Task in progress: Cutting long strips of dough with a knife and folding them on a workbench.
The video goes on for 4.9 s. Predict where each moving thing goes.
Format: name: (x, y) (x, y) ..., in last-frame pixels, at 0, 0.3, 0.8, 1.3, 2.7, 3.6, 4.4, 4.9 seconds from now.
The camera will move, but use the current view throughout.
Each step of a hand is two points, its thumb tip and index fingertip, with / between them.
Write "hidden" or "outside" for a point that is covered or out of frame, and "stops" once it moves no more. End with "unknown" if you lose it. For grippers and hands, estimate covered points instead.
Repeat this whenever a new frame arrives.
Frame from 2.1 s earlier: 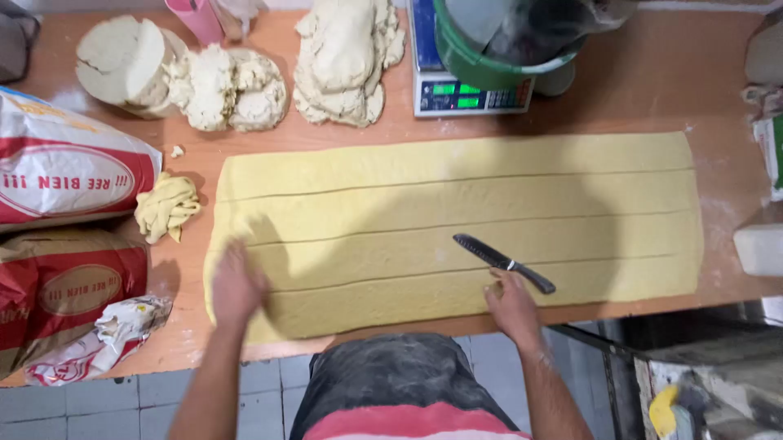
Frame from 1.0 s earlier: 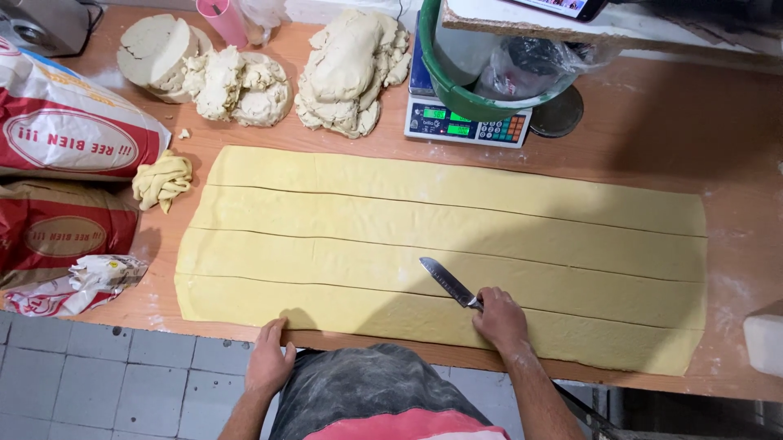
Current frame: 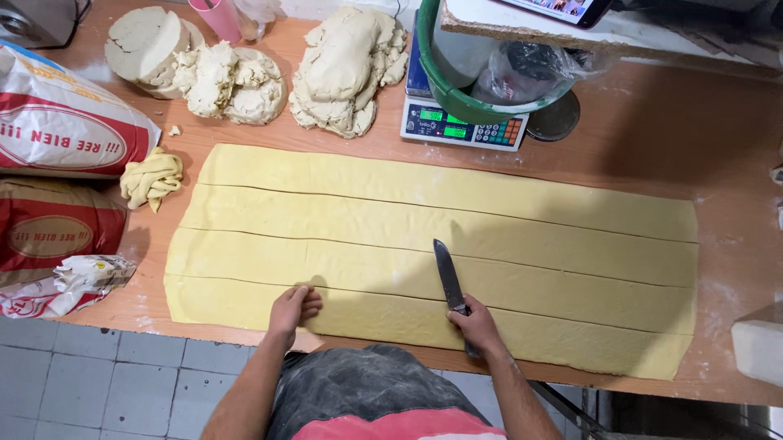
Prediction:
right hand: (450, 315)/(452, 309) (453, 314)/(450, 304) (453, 316)/(449, 305) (453, 312)/(449, 303) (462, 309)/(459, 301) stops

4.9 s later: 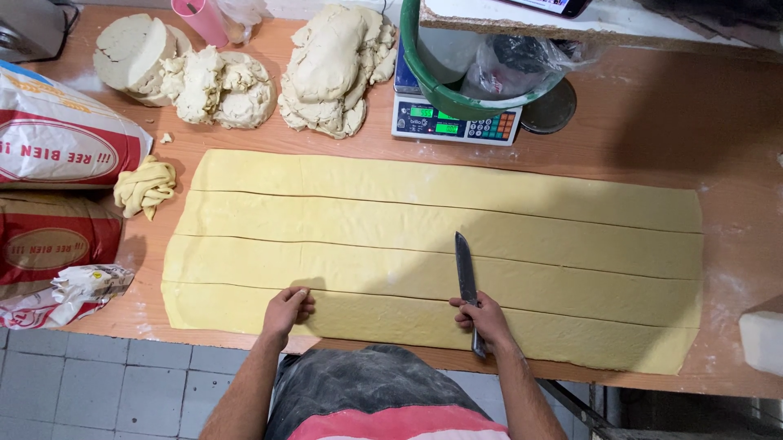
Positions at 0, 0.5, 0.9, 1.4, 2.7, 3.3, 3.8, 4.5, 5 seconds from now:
kitchen knife: (467, 293) (465, 287) (400, 274) (251, 280) (276, 290) (372, 280) (453, 274) (572, 287) (661, 302)
left hand: (303, 291)/(309, 293) (302, 291)/(308, 293) (254, 293)/(252, 289) (205, 290)/(182, 281) (199, 293)/(194, 270) (287, 284)/(271, 257) (355, 274)/(335, 247) (430, 288)/(411, 257) (490, 300)/(465, 270)
right hand: (463, 305)/(460, 300) (461, 302)/(458, 296) (397, 293)/(397, 290) (258, 282)/(271, 280) (285, 289)/(294, 287) (387, 281)/(391, 281) (468, 274)/(474, 274) (591, 292)/(595, 293) (687, 306)/(691, 306)

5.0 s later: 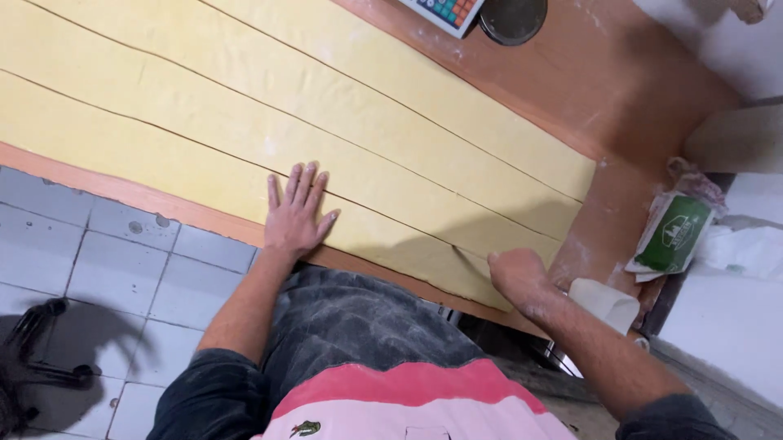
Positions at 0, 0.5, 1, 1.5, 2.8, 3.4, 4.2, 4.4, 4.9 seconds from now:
kitchen knife: (485, 258) (548, 296) (577, 301) (413, 179) (10, 6) (158, 63) (319, 120) (365, 149) (457, 186)
left hand: (337, 210)/(322, 169) (350, 227)/(333, 186) (352, 226)/(336, 184) (263, 187)/(232, 149) (18, 41)/outside (24, 51)/outside (240, 129)/(220, 86) (290, 161)/(272, 121) (353, 195)/(336, 155)
right hand: (500, 266)/(503, 267) (557, 291)/(563, 296) (585, 305)/(587, 307) (427, 188)/(433, 192) (35, 12)/(48, 12) (171, 61)/(186, 64) (335, 121)/(342, 123) (383, 152)/(389, 152) (469, 188)/(473, 190)

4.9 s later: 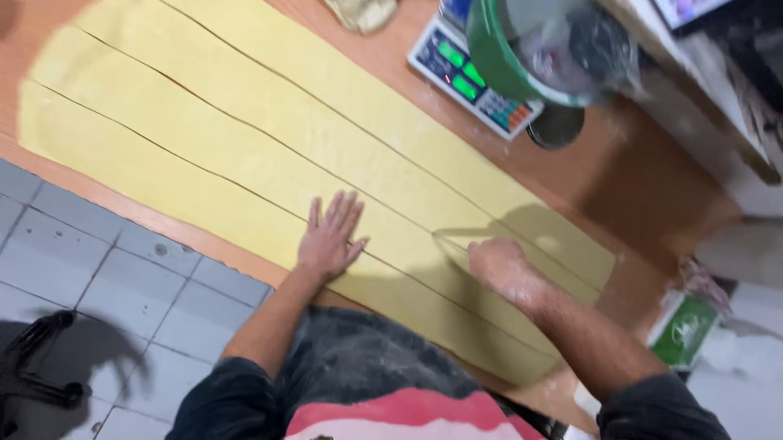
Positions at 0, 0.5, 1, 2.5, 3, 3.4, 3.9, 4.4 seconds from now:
kitchen knife: (466, 251) (528, 301) (575, 342) (505, 282) (382, 153) outside outside (293, 41)
left hand: (367, 240)/(360, 200) (375, 242)/(367, 201) (383, 246)/(367, 202) (323, 212)/(306, 169) (236, 106)/(202, 58) outside outside (200, 1)/outside
right hand: (478, 255)/(481, 258) (543, 306)/(543, 309) (584, 351)/(589, 354) (509, 299)/(517, 300) (389, 171)/(400, 173) outside outside (312, 47)/(316, 51)

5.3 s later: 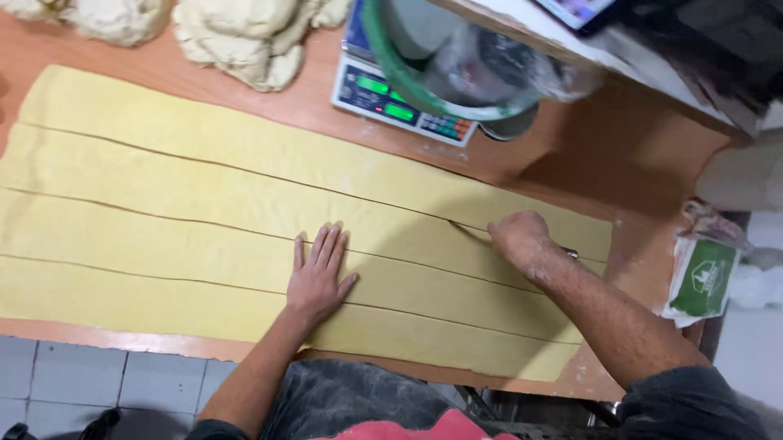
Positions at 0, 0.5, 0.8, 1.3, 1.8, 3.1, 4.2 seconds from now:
kitchen knife: (487, 231) (595, 258) (645, 268) (665, 261) (643, 291) (653, 310) (653, 310)
left hand: (358, 274)/(343, 230) (392, 278)/(375, 240) (401, 280)/(381, 242) (403, 292)/(387, 252) (349, 351)/(329, 311) (249, 366)/(227, 328) (236, 336)/(211, 300)
right hand: (506, 235)/(502, 234) (597, 270)/(594, 265) (645, 312)/(645, 304) (631, 307)/(638, 299) (601, 294)/(613, 287) (443, 377)/(461, 358) (433, 374)/(455, 356)

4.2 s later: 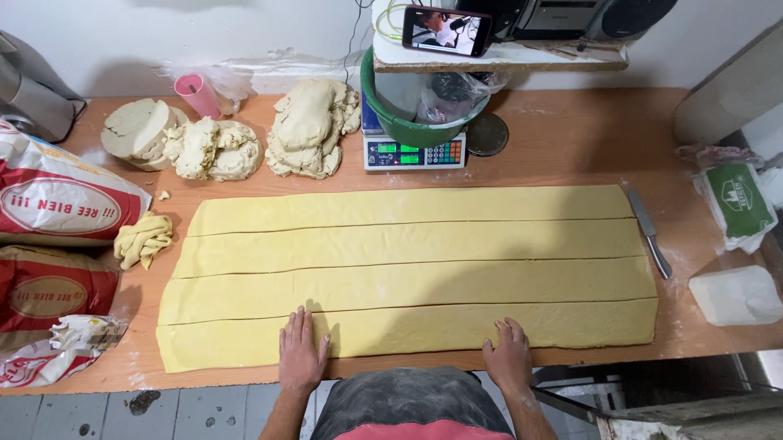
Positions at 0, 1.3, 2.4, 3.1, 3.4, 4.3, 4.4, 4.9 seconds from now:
long dough strip: (410, 284) (410, 284) (384, 302) (370, 295) (363, 284) (356, 298) (354, 297) (370, 282)
left hand: (327, 336)/(306, 311) (352, 338)/(341, 306) (383, 341)/(364, 313) (384, 328)/(366, 300) (337, 329)/(319, 304) (153, 288)/(127, 291) (157, 291)/(139, 295) (314, 295)/(314, 287)
right hand: (487, 341)/(499, 322) (461, 359)/(466, 335) (610, 286)/(621, 291) (466, 281)/(478, 267) (372, 278)/(379, 272) (338, 304)/(347, 294) (332, 301)/(339, 293) (334, 259)/(313, 267)

